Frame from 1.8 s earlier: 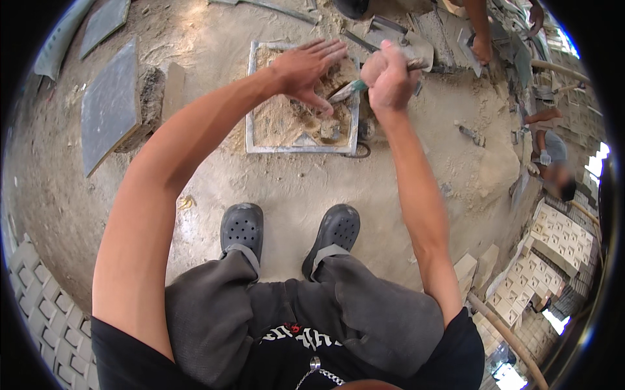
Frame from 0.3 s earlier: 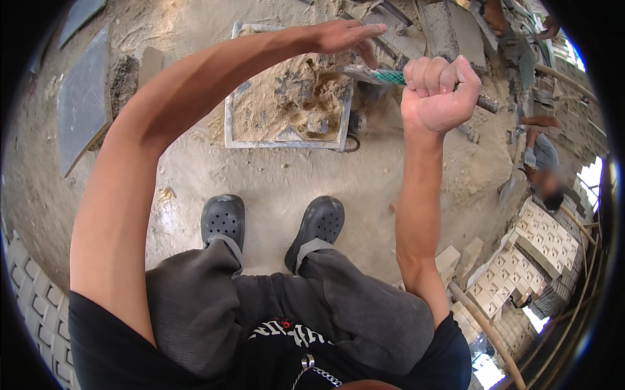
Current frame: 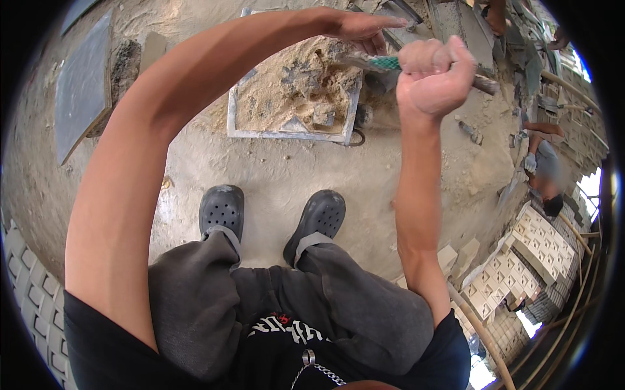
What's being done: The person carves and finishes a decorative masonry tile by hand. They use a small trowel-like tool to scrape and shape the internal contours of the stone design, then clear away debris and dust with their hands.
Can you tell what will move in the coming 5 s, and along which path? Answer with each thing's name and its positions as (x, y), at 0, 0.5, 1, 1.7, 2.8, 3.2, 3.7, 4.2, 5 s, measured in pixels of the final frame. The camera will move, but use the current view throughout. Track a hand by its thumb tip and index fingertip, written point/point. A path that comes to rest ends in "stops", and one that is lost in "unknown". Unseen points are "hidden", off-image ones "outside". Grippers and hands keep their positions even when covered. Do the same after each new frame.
flat-bladed metal tool with green-wrapped handle: (389, 62) (363, 70) (363, 64) (362, 78) (363, 105) (379, 114) (407, 72) (406, 61) (396, 56)
left hand: (403, 25)/(383, 53) (379, 12)/(377, 54) (359, 9)/(366, 36) (347, 9)/(348, 26) (309, 129)/(315, 58) (302, 158)/(322, 98) (347, 77)/(354, 20) (385, 31)/(383, 32) (383, 16)/(376, 34)
right hand: (458, 43)/(446, 76) (411, 36)/(409, 70) (404, 25)/(394, 57) (396, 40)/(398, 79) (392, 76)/(394, 108) (428, 88)/(420, 120) (465, 47)/(455, 78) (465, 38)/(454, 66) (440, 28)/(433, 54)

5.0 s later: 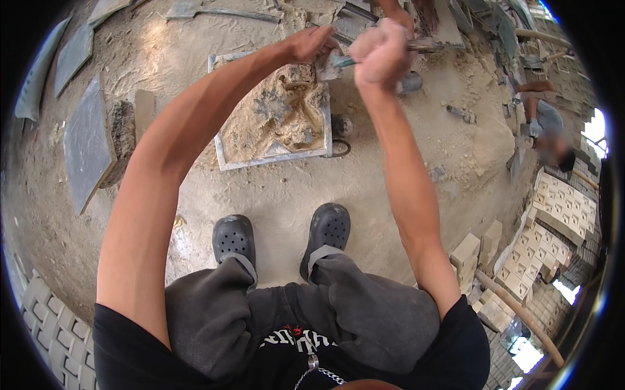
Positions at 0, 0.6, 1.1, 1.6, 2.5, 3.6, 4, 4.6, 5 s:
flat-bladed metal tool with green-wrapped handle: (345, 61) (337, 65) (376, 82) (337, 63) (335, 56) (378, 58) (311, 54) (304, 50) (305, 50)
left hand: (332, 27)/(335, 46) (324, 25)/(332, 42) (301, 118)/(305, 76) (326, 26)/(332, 35) (321, 26)/(319, 35) (304, 126)/(302, 85) (303, 136)/(303, 88) (331, 131)/(334, 87) (290, 135)/(294, 93)
right hand: (375, 20)/(377, 47) (374, 23)/(372, 51) (427, 52)/(421, 80) (370, 17)/(372, 47) (366, 7)/(367, 36) (438, 3)/(425, 43) outside/(333, 30) outside/(333, 30) (323, 2)/(336, 31)

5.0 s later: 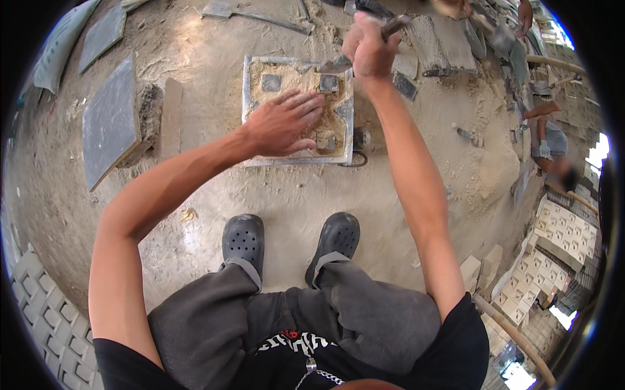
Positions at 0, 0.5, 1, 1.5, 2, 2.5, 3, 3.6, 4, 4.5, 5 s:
flat-bladed metal tool with green-wrapped handle: (342, 62) (339, 63) (327, 67) (315, 71) (319, 69) (322, 76) (316, 77) (333, 65) (334, 72) stops
left hand: (315, 141)/(323, 102) (325, 26)/(328, 41) (325, 31)/(325, 54) (301, 37)/(307, 52) (304, 40)/(311, 54) (300, 36)/(320, 57) (299, 34)/(311, 45) (320, 36)/(324, 51) (318, 37)/(327, 54) (305, 46)/(316, 50) (292, 90)/(293, 61)
right hand: (363, 21)/(371, 49) (357, 19)/(363, 46) (343, 24)/(350, 52) (327, 36)/(334, 65) (343, 27)/(345, 57) (349, 29)/(348, 59) (340, 22)/(349, 51) (365, 11)/(370, 45) (374, 20)/(368, 50) (374, 23)/(372, 57) (364, 26)/(353, 56)

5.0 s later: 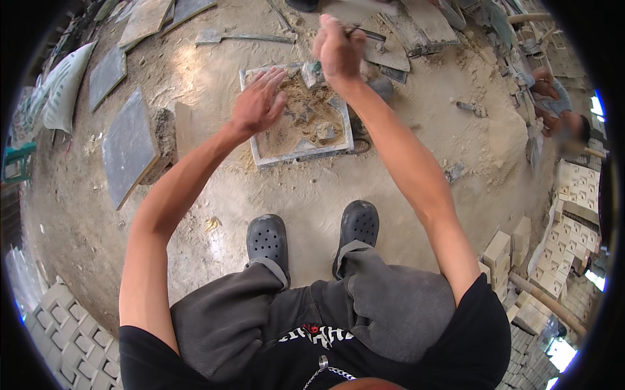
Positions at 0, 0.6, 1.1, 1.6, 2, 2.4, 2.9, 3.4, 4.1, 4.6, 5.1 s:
flat-bladed metal tool with green-wrapped handle: (317, 66) (317, 68) (318, 62) (291, 71) (293, 64) (297, 65) (283, 59) (262, 59) (253, 60) (255, 71) (265, 67)
left hand: (286, 92)/(283, 68) (312, 125)/(281, 86) (313, 124)/(297, 83) (300, 116)/(275, 64) (306, 113)/(269, 63) (294, 107)/(257, 57) (247, 53)/(260, 50) (245, 43)/(274, 57) (238, 50)/(267, 59) (238, 52)/(270, 58) (234, 66)/(257, 55)
right hand: (327, 21)/(325, 49) (330, 22)/(324, 47) (334, 8)/(338, 40) (296, 22)/(305, 51) (298, 14)/(311, 43) (304, 13)/(322, 41) (276, 17)/(298, 41) (266, 17)/(288, 38) (248, 21)/(276, 39) (249, 40)/(274, 57) (285, 1)/(291, 30)

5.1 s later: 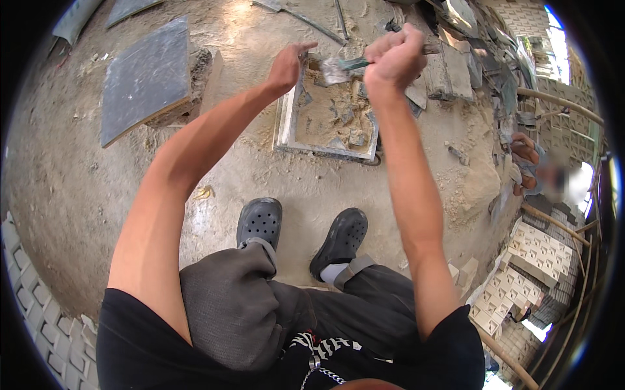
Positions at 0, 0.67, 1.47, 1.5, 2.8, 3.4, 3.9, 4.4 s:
flat-bladed metal tool with green-wrapped handle: (354, 63) (322, 67) (321, 65) (325, 64) (351, 84) (344, 90) (338, 94) (336, 98)
left hand: (297, 42)/(314, 42) (304, 51)/(321, 43) (297, 60)/(308, 50) (296, 60)/(307, 50) (330, 123)/(293, 75) (315, 122)/(278, 76) (314, 134)/(280, 82) (316, 136)/(295, 77)
right hand: (405, 24)/(398, 50) (343, 29)/(344, 57) (342, 21)/(334, 45) (351, 18)/(341, 43) (358, 50)/(366, 79) (354, 58)/(350, 86) (359, 52)/(356, 77) (361, 64)/(356, 88)

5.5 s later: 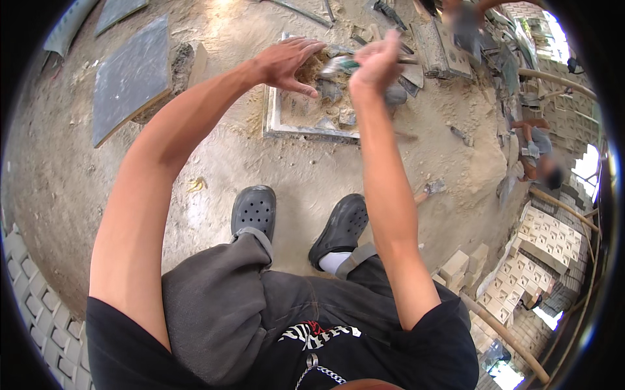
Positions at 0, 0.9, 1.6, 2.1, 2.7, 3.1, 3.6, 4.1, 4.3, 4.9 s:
flat-bladed metal tool with green-wrapped handle: (349, 64) (347, 47) (335, 47) (342, 53) (348, 47) (334, 51) (330, 65) (318, 73) (322, 61) (317, 84)
left hand: (315, 97)/(323, 42) (322, 90)/(307, 32) (327, 93)/(306, 36) (333, 127)/(316, 75) (326, 95)/(292, 42) (322, 106)/(296, 43) (297, 127)/(276, 62) unknown
right hand: (395, 31)/(383, 52) (368, 11)/(364, 31) (356, 7)/(361, 30) (364, 19)/(370, 43) (378, 9)/(381, 32) (357, 10)/(354, 29) (365, 26)/(360, 44) (343, 33)/(345, 59) (342, 24)/(349, 53) (358, 41)/(349, 64)

